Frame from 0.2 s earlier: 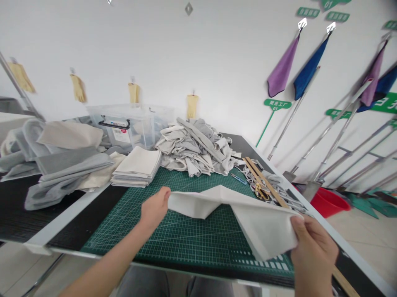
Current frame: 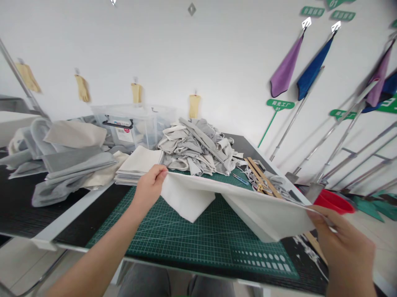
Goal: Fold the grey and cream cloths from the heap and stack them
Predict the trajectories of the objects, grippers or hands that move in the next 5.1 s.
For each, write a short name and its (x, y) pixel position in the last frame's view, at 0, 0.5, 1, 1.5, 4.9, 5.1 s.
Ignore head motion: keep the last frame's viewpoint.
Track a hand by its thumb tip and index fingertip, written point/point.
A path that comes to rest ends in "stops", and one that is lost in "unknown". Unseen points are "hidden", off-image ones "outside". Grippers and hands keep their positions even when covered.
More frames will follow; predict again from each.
cream cloth: (226, 196) (220, 211) (197, 223) (196, 228) (207, 187) (215, 154)
left hand: (168, 176)/(169, 175) (167, 187)/(165, 185) (158, 213)/(159, 202) (150, 213)/(157, 212) (175, 158)/(175, 158) (155, 137)/(156, 133)
right hand: (311, 211)/(309, 205) (268, 132)/(269, 126) (210, 268)/(200, 233) (223, 252)/(215, 250) (259, 182)/(257, 182) (301, 176)/(300, 169)

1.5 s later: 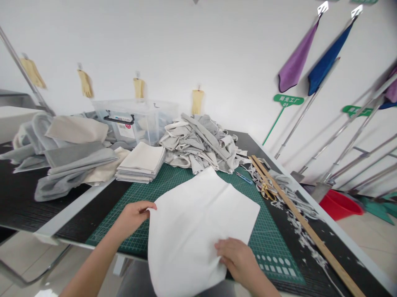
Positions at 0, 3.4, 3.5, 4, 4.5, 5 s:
cream cloth: (197, 227) (209, 187) (220, 152) (204, 232) (203, 233) (202, 229)
left hand: (150, 212)/(157, 211) (176, 155)/(176, 156) (152, 132)/(154, 127) (151, 258)/(155, 263) (161, 234)/(168, 230) (210, 190)/(210, 182)
right hand: (225, 255)/(217, 251) (267, 183)/(264, 183) (321, 179)/(319, 171) unknown

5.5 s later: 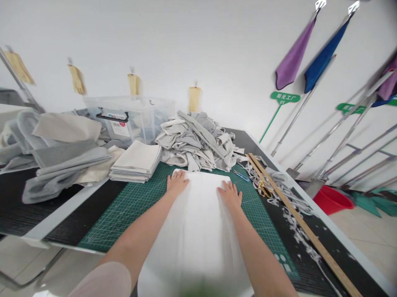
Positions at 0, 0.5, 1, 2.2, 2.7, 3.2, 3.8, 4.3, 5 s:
left hand: (189, 180)/(186, 172) (196, 180)/(195, 173) (199, 178)/(197, 173) (204, 166)/(199, 160) (194, 175)/(192, 167) (186, 180)/(184, 172) unknown
right hand: (220, 188)/(225, 181) (213, 185)/(216, 178) (211, 180)/(216, 174) (211, 181)/(215, 174) (210, 182)/(215, 175) (202, 177)/(205, 167) (199, 170)/(203, 164) (198, 165)/(204, 160) (206, 173)/(204, 172)

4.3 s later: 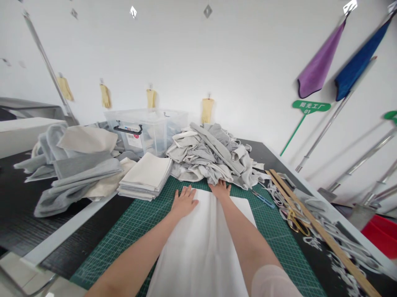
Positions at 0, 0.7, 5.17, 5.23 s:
cream cloth: (205, 245) (205, 245) (216, 284) (216, 285)
right hand: (211, 183)/(217, 178) (220, 195)/(217, 193) unknown

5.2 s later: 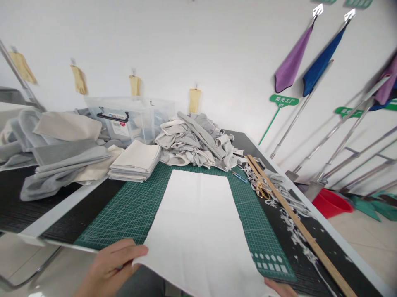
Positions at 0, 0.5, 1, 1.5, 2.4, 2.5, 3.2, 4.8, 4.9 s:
cream cloth: (198, 227) (199, 235) (201, 246) (206, 225) (200, 218) (200, 219) (200, 218) (197, 245) (197, 245)

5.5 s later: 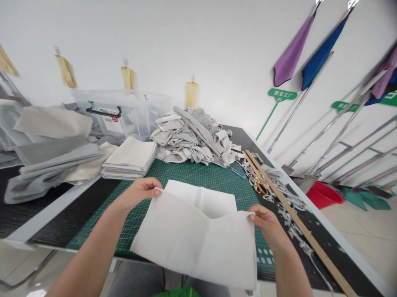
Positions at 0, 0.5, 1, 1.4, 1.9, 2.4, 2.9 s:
cream cloth: (197, 233) (197, 221) stops
left hand: (160, 192)/(159, 192) (171, 185)/(170, 185) (170, 181)/(168, 182) (171, 182)/(170, 177) (171, 181)/(170, 181) (174, 178)/(173, 174) (172, 181)/(173, 178)
right hand: (250, 215)/(251, 216) (229, 198)/(230, 199) (234, 196)/(234, 197) (232, 195)/(233, 193) (232, 194)/(230, 194) (230, 193)/(232, 187) (234, 194)/(244, 181)

